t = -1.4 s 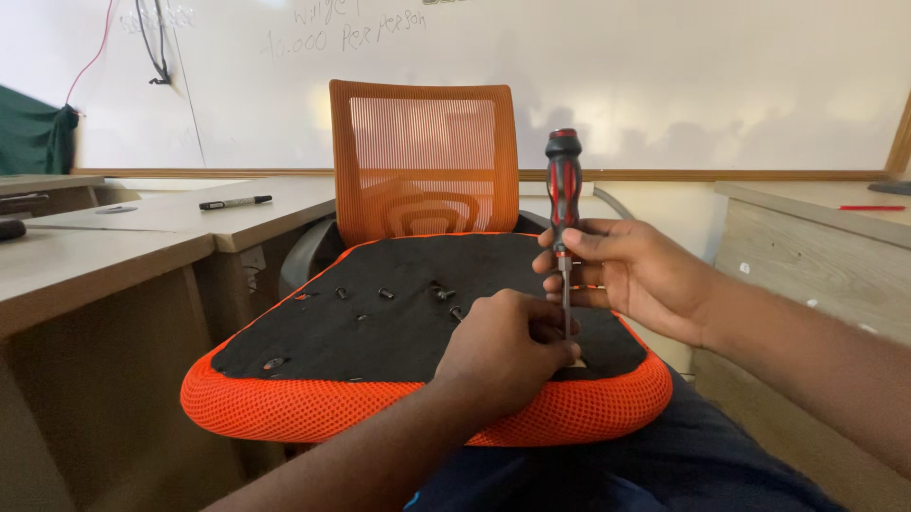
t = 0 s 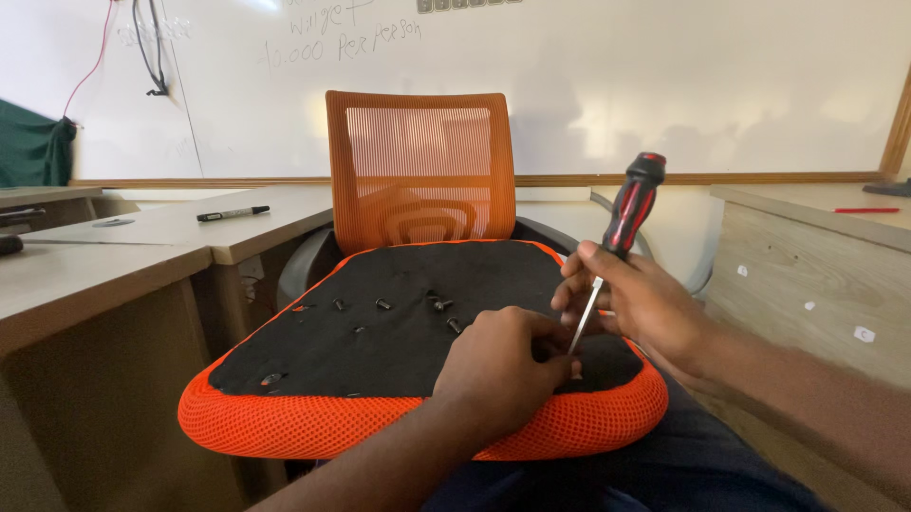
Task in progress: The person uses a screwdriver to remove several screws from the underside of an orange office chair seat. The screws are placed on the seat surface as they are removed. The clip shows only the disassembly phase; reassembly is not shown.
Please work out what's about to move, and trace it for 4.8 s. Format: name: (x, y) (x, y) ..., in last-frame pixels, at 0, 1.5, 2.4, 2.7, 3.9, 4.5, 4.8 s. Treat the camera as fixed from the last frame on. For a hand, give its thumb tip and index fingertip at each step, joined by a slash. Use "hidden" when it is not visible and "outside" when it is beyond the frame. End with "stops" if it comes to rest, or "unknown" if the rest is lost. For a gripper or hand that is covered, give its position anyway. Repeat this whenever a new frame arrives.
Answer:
red and black screwdriver: (621, 235) (608, 238) (597, 235) (590, 234) (567, 237) (572, 237) (544, 243)
left hand: (577, 372)/(566, 356) (582, 366)/(575, 355) (572, 366)/(568, 355) (570, 368)/(567, 358) (577, 369)/(554, 360) (570, 375)/(554, 361) (575, 377)/(548, 369)
right hand: (589, 246)/(568, 280) (619, 173)/(600, 201) (618, 175)/(594, 201) (614, 179)/(589, 202) (563, 312)/(559, 320) (557, 317)/(550, 318) (552, 315)/(548, 303)

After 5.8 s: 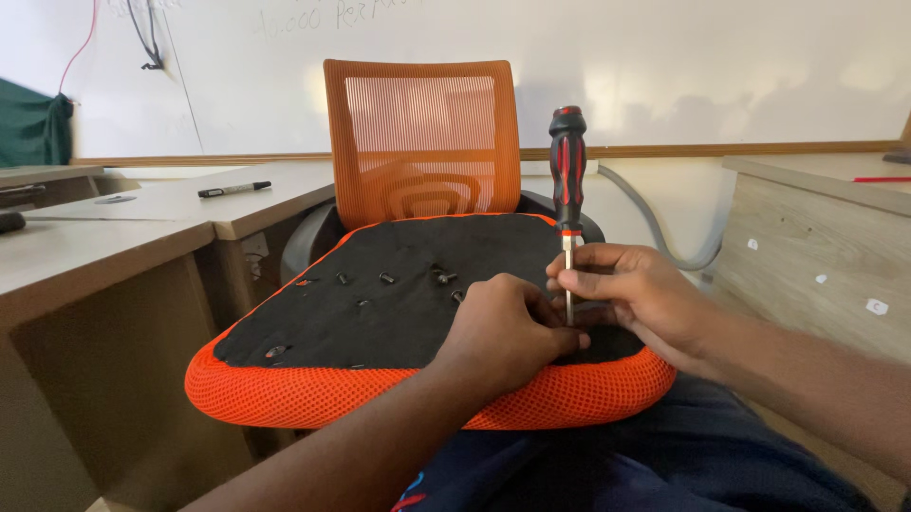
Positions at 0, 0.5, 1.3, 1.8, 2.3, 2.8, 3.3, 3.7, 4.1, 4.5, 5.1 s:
red and black screwdriver: (568, 210) (571, 210) (584, 205) (583, 206) (574, 206) (572, 207) (585, 203) (575, 205) (564, 204) (580, 203) (589, 200)

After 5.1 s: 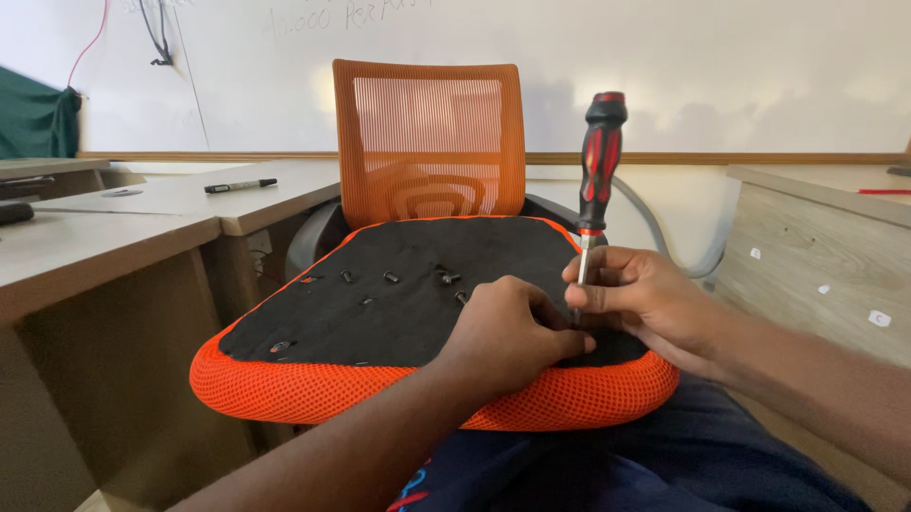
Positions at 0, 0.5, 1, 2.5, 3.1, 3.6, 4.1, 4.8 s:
red and black screwdriver: (594, 203) (580, 205) (588, 205) (584, 207) (584, 214) (584, 205) (596, 208) (568, 205)
left hand: (588, 349)/(552, 340) (587, 333)/(559, 343) (590, 329)/(560, 336) (585, 341)/(553, 336) (587, 338)/(557, 342) (584, 337)/(556, 333) (586, 344)/(554, 340) (584, 351)/(555, 346)
right hand: (575, 289)/(567, 276) (573, 286)/(561, 280) (579, 287)/(561, 273) (578, 281)/(567, 283) (570, 284)/(562, 284) (578, 292)/(560, 289) (574, 306)/(569, 300) (572, 292)/(561, 299)

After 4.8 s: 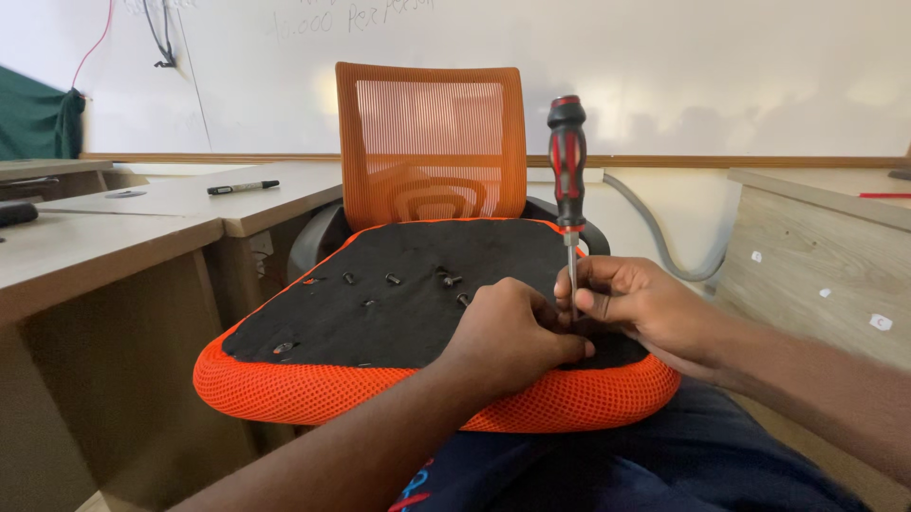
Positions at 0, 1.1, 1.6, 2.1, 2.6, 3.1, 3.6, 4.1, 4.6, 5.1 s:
red and black screwdriver: (569, 208) (563, 208) (576, 206) (567, 207) (582, 205) (611, 209) (588, 214) (606, 212) (589, 208) (561, 207)
right hand: (573, 295)/(561, 301) (572, 297)/(559, 296) (570, 295)/(555, 289) (576, 285)/(558, 285) (579, 292)/(557, 280) (577, 291)/(575, 279) (579, 283)/(555, 273) (581, 290)/(574, 276) (567, 292)/(552, 280) (572, 284)/(551, 290)

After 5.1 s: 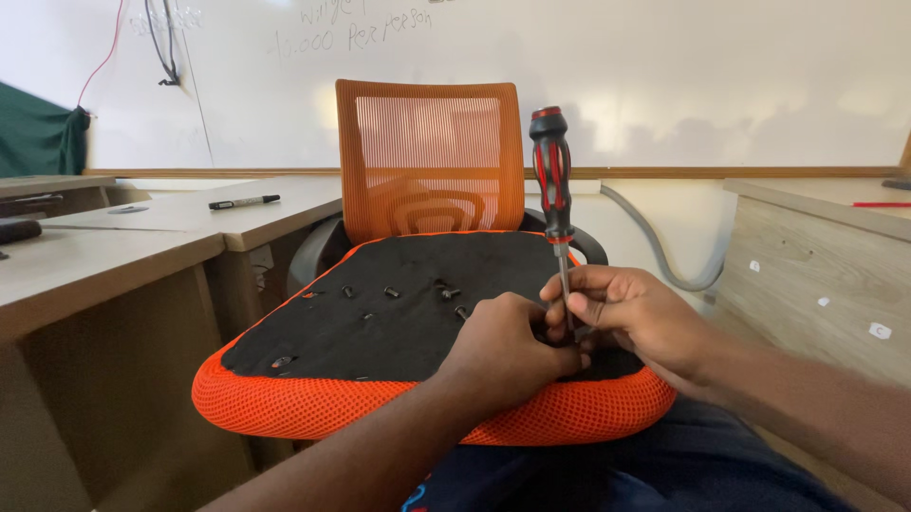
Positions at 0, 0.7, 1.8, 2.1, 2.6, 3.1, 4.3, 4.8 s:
red and black screwdriver: (557, 220) (571, 220) (566, 223) (552, 224) (541, 226) (562, 230) (586, 220) (571, 217)
left hand: (582, 366)/(551, 358) (581, 365)/(547, 362) (579, 367)/(543, 324) (578, 368)/(548, 347) (582, 362)/(540, 340) (575, 366)/(554, 352) stops
right hand: (569, 296)/(548, 302) (568, 291)/(545, 296) (572, 292)/(554, 306) (556, 310)/(557, 309) (559, 308)/(545, 310) (562, 308)/(553, 305) (569, 311)/(560, 302) (553, 305)/(559, 299)

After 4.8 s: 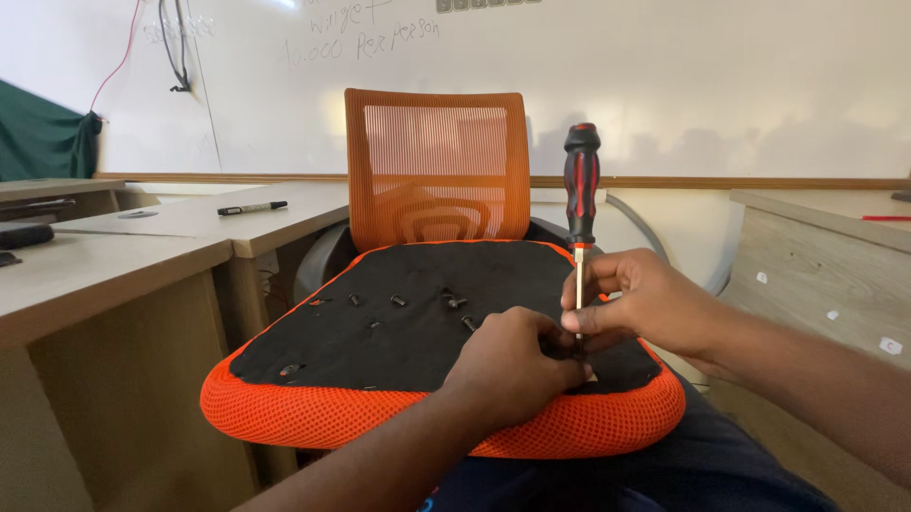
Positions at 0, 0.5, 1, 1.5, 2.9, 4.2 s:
red and black screwdriver: (581, 230) (579, 233) (587, 232) (605, 232) (638, 346) (628, 358)
left hand: (587, 379)/(562, 359) (584, 380)/(569, 369) (585, 380)/(565, 364) (586, 378)/(568, 360) (498, 341)/(476, 313) (495, 342)/(461, 296)
right hand: (562, 318)/(568, 312) (569, 296)/(573, 289) (572, 295)/(572, 289) (579, 286)/(573, 285) (564, 354)/(555, 345) (566, 360)/(548, 343)

